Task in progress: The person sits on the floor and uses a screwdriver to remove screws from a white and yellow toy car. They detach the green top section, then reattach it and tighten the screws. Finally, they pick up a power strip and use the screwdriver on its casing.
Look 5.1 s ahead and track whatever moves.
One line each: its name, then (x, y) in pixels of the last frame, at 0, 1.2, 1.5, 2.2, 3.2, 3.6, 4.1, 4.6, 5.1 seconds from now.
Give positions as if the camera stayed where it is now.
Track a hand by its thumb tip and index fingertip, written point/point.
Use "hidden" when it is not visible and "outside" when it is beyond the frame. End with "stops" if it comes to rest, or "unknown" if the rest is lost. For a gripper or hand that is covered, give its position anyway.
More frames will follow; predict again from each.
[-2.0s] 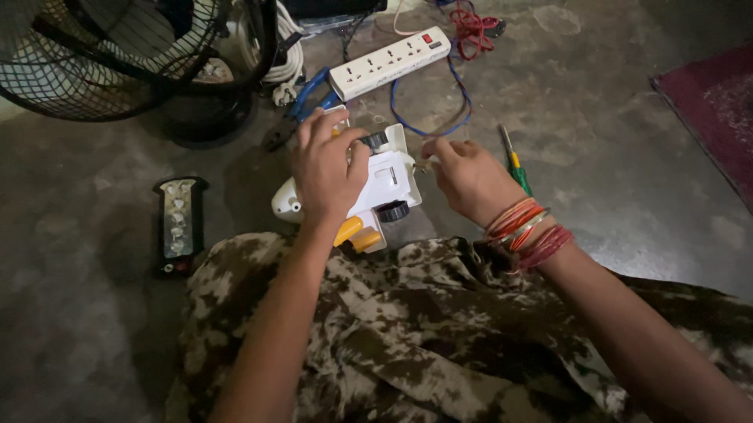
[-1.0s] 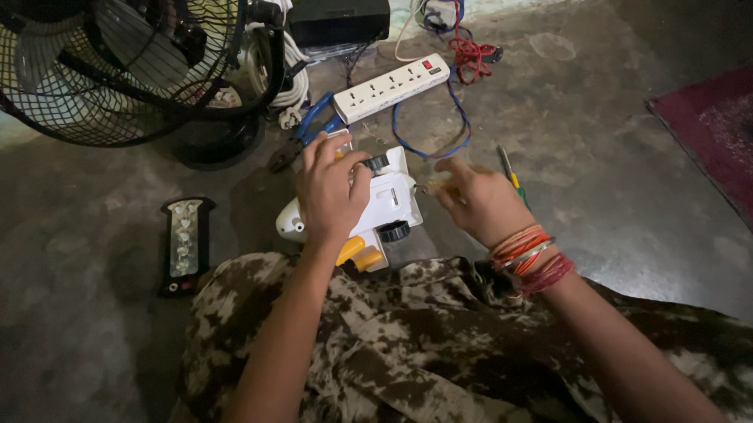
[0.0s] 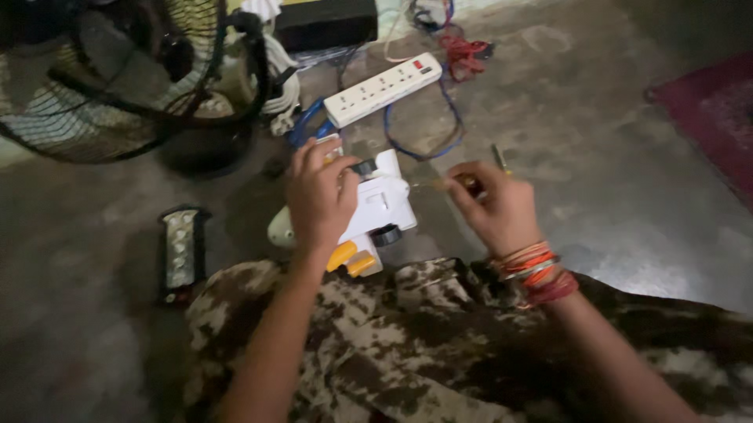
small yellow screwdriver: (442, 183) (425, 189) (423, 186) (420, 185) (420, 183) (421, 186) (419, 185) (424, 186) (430, 165)
right hand: (449, 180)/(455, 168) (421, 188)/(426, 166) (422, 190)/(439, 175) (422, 194)/(435, 175) (412, 191)/(416, 182) (415, 191)/(444, 187) (424, 193)/(427, 179) (423, 199)/(429, 176) (437, 155)/(455, 154)

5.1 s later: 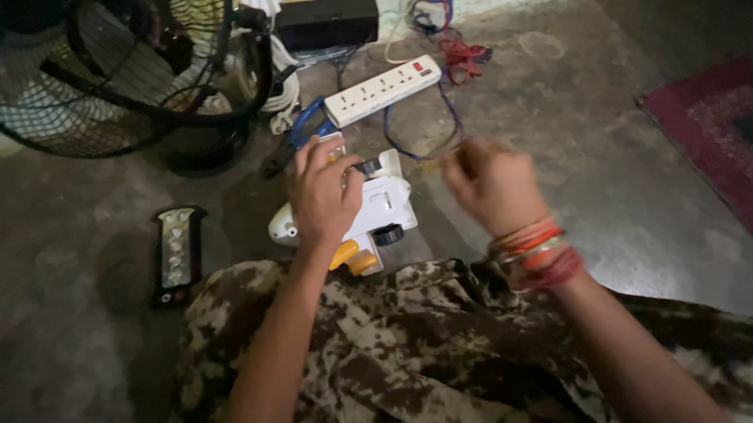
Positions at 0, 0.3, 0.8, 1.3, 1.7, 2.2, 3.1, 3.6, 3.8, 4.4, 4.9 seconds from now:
small yellow screwdriver: (435, 166) (446, 170) (441, 183) (428, 187) (423, 192) stops
right hand: (443, 157)/(460, 156) (458, 164)/(472, 159) (454, 180)/(463, 173) (437, 195)/(448, 190) (429, 199)/(437, 194) (418, 203)/(437, 170) (429, 201)/(429, 178) (427, 193)/(446, 203) (422, 190)/(442, 210) (428, 185)/(443, 167) (421, 195)/(429, 172)

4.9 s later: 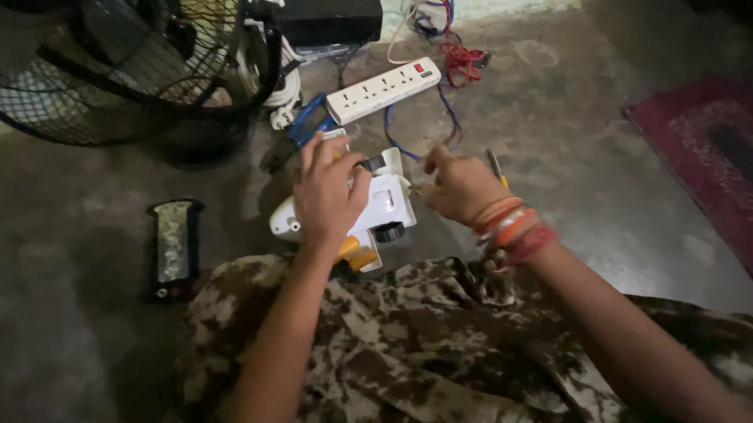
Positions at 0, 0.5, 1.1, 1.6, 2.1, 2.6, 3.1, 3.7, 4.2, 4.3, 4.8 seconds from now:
small yellow screwdriver: (425, 188) (447, 180) (452, 184) (446, 186) (438, 185) (435, 182) (429, 183) (420, 179) (421, 179) (422, 178) (428, 174)
left hand: (359, 170)/(359, 158) (359, 170)/(362, 157) (356, 169)/(364, 155) (359, 168)/(364, 155) (357, 167)/(363, 155) (356, 168)/(362, 154) (357, 164)/(361, 151) (410, 192)/(405, 178) (410, 191)/(408, 181) (410, 192)/(405, 186) (423, 192)/(429, 175)
right hand: (423, 191)/(430, 168) (449, 185)/(464, 165) (465, 186)/(470, 173) (453, 192)/(465, 178) (438, 198)/(442, 178) (437, 194)/(439, 172) (453, 201)/(432, 180) (446, 194)/(422, 174) (430, 185)/(463, 194) (430, 174)/(453, 186) (434, 182)/(458, 182)

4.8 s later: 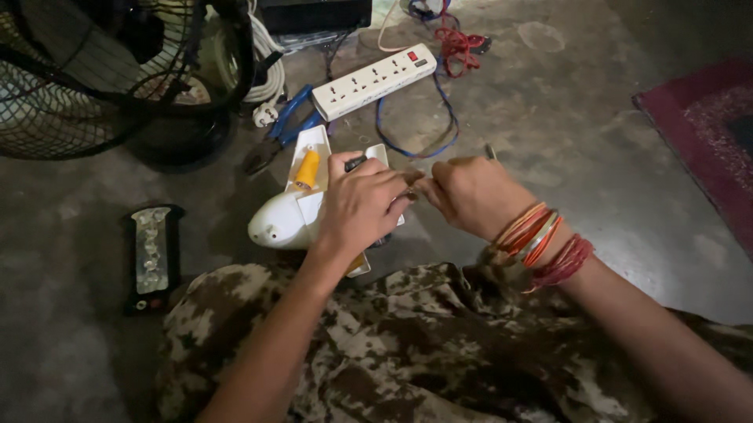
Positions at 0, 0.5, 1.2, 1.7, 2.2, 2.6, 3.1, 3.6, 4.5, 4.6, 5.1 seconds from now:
small yellow screwdriver: (413, 179) (405, 199) (418, 190) (417, 188) (417, 188) (418, 184) (416, 186) (414, 188) stops
left hand: (408, 198)/(414, 180) (401, 202)/(406, 188) (407, 195)/(404, 188) (408, 199)/(406, 190) (406, 194)/(404, 190) (413, 190)/(412, 179) (407, 191)/(413, 180) (410, 197)/(415, 179) (406, 193)/(407, 181) (404, 191)/(402, 175) (411, 197)/(398, 180)
right hand: (419, 187)/(446, 187) (420, 215)/(415, 187) (434, 203)/(425, 184) (445, 211)/(417, 186) (433, 199)/(430, 187) (439, 211)/(429, 187) (442, 205)/(423, 184) (436, 203)/(421, 184) (430, 196)/(423, 185) (430, 201)/(417, 182) (414, 211)/(424, 197)

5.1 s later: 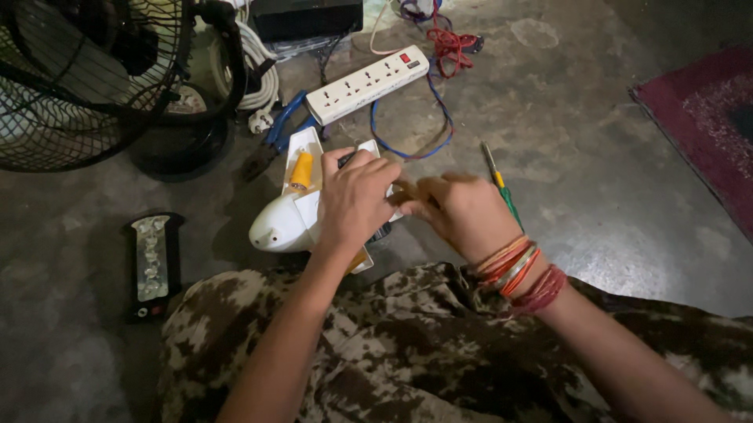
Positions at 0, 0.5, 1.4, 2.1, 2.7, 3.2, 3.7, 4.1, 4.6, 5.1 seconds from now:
white and green toy airplane with wheels: (332, 204) (333, 205) (345, 204) (336, 206) (336, 152) (344, 200) (362, 213) (348, 220) (346, 203) (345, 204)
small yellow screwdriver: (404, 192) (412, 185) (433, 183) (447, 177) (450, 187) (448, 186) (450, 187) (457, 187) (446, 177) (419, 180)
left hand: (405, 198)/(391, 181) (401, 194)/(403, 174) (389, 181)/(406, 151) (349, 178)/(298, 101) (340, 151)/(315, 123) (374, 253)/(366, 186) (424, 197)/(386, 149) (405, 180)/(379, 156) (347, 148)/(360, 139) (325, 141)/(349, 142)
right hand: (407, 211)/(417, 197) (418, 199)/(420, 181) (449, 191)/(452, 173) (462, 185)/(463, 171) (462, 189)/(462, 179) (467, 190)/(467, 179) (468, 189)/(468, 182) (474, 184)/(468, 178) (491, 168)/(473, 172) (466, 184)/(449, 175)

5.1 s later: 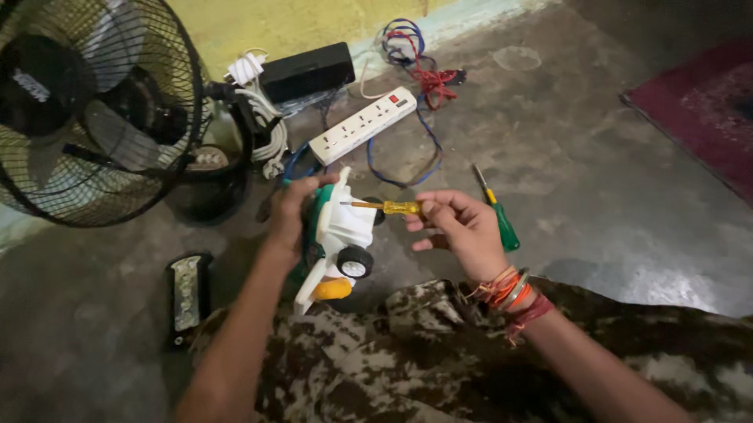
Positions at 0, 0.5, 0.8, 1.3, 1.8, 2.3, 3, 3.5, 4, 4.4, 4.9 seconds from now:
white and green toy airplane with wheels: (334, 235) (330, 243) (332, 253) (330, 271) (324, 278) (332, 286) (342, 285) (342, 270) (292, 220) (290, 214) (277, 211)
small yellow screwdriver: (394, 207) (388, 207) (391, 218) (376, 244) (356, 262) (372, 262) (384, 263) (394, 255) (384, 216) stops
left hand: (309, 183)/(333, 180) (308, 189)/(332, 188) (308, 200)/(335, 199) (313, 214)/(343, 211) (295, 213)/(331, 212) (313, 223)/(342, 222) (333, 226)/(364, 226) (347, 212)/(368, 216) (346, 160)/(366, 168) (359, 166)/(361, 171) (356, 177)/(352, 179)
right hand: (435, 205)/(421, 199) (428, 208)/(416, 201) (429, 213)/(418, 210) (401, 253)/(393, 256) (372, 281)/(370, 255) (379, 276)/(370, 261) (396, 263)/(389, 279) (407, 262)/(392, 269) (395, 228)/(384, 229) (381, 228)/(383, 219) (374, 232)/(381, 231)

